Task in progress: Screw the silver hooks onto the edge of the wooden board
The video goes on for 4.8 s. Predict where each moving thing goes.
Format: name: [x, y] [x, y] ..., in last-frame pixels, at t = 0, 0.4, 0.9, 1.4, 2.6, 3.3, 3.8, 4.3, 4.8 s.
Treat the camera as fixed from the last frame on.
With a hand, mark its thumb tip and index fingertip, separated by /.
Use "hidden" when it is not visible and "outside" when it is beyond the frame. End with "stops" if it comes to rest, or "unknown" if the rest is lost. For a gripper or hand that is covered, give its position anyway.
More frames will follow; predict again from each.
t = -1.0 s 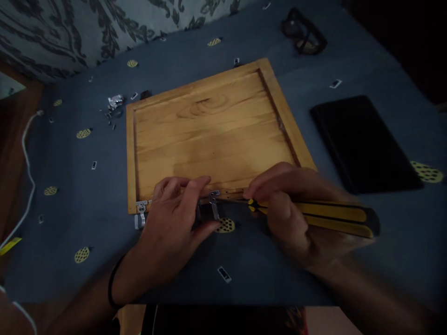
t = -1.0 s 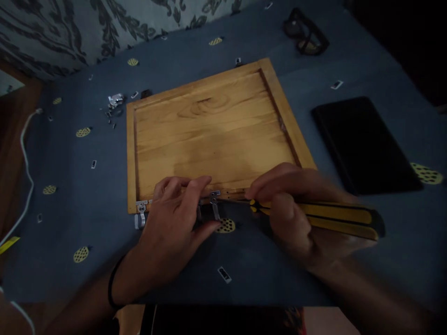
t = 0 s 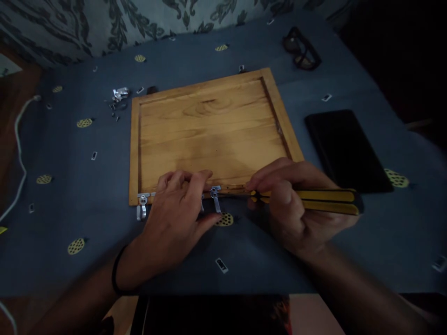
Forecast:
yellow and black screwdriver: [302, 199] [302, 198] [300, 196] [299, 195] [292, 196] [288, 199] [288, 201] [283, 192] [285, 194]
left hand: [212, 210]/[211, 176] [212, 209]/[211, 177] [214, 209]/[211, 177] [209, 207]/[208, 172] [134, 141]/[126, 127] [88, 97]/[91, 99] [125, 117]/[118, 110] [123, 126]/[114, 119] [119, 129]/[110, 122]
right hand: [261, 183]/[257, 194] [261, 181]/[258, 194] [262, 180]/[256, 196] [261, 180]/[252, 195] [260, 183]/[249, 195] [256, 186]/[245, 198] [257, 190]/[247, 199] [252, 184]/[249, 196] [252, 183]/[250, 197]

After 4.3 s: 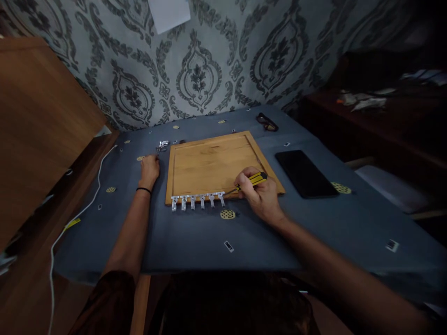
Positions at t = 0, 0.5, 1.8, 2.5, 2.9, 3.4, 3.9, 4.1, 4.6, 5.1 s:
left hand: [164, 160]/[159, 156] [161, 162]/[156, 158] [218, 188]/[220, 188] [217, 191]/[219, 191] [218, 191]/[219, 191] [220, 190]/[219, 194] [221, 190]/[217, 194] [222, 191]/[217, 194] [229, 200]/[221, 183] [228, 209]/[226, 180]

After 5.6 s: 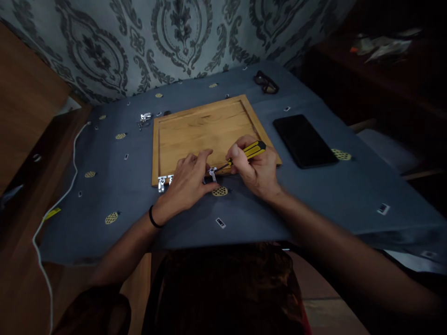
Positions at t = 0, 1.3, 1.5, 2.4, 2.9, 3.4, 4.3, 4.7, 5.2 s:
yellow and black screwdriver: [248, 152] [250, 149] [244, 150] [234, 145] [225, 142] [223, 141] [221, 140] [229, 136] [225, 140]
right hand: [228, 145]/[231, 160] [232, 142]/[232, 156] [220, 147]/[227, 157] [211, 140]/[224, 157] [199, 143]/[213, 154] [204, 145]/[214, 154] [208, 152]/[217, 145] [212, 141]/[230, 139] [209, 144]/[227, 143]

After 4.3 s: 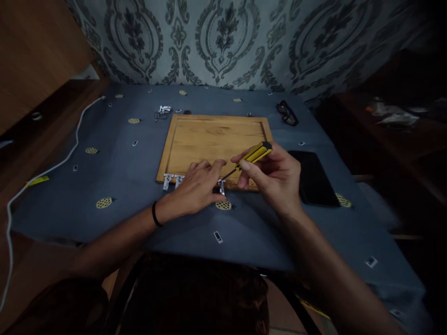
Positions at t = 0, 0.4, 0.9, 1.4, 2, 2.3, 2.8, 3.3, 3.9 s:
yellow and black screwdriver: [251, 156] [262, 155] [255, 157] [251, 157] [252, 157] [253, 157] [254, 160] [250, 163] [257, 155]
right hand: [236, 164]/[243, 159] [246, 155]/[259, 158] [240, 157]/[254, 160] [247, 156]/[239, 152] [244, 158]/[239, 153] [240, 162]/[238, 155] [236, 165]/[247, 164] [232, 170]/[245, 167] [246, 157]/[248, 155]

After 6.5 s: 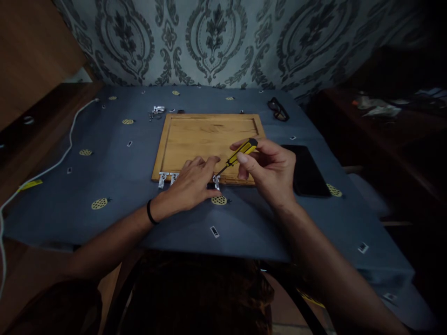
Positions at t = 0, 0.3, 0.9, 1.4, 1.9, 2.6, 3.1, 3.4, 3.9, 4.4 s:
yellow and black screwdriver: [240, 153] [243, 152] [252, 149] [246, 151] [245, 152] [243, 153] [246, 152] [242, 153] [242, 156] [247, 153]
right hand: [233, 154]/[236, 152] [235, 153]/[239, 147] [248, 145]/[253, 151] [240, 147]/[245, 151] [233, 153]/[243, 152] [234, 156]/[246, 156] [240, 150]/[250, 155] [232, 154]/[246, 155] [227, 160]/[245, 159] [238, 150]/[254, 155]

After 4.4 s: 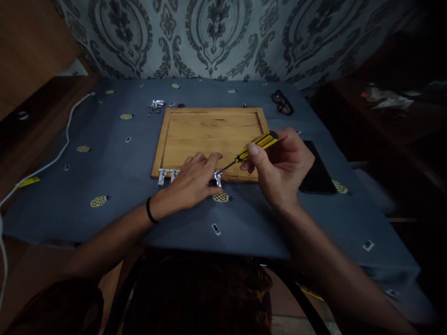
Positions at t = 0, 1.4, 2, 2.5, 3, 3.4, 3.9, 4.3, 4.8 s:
yellow and black screwdriver: [252, 148] [254, 148] [249, 149] [247, 152] [258, 147] [250, 149] [244, 152] [267, 144] [250, 150]
right hand: [242, 145]/[259, 151] [241, 145]/[264, 151] [232, 152]/[254, 153] [230, 155]/[245, 154] [251, 141]/[267, 149] [233, 151]/[253, 152] [231, 156]/[238, 155] [256, 139]/[271, 152] [234, 151]/[254, 156]

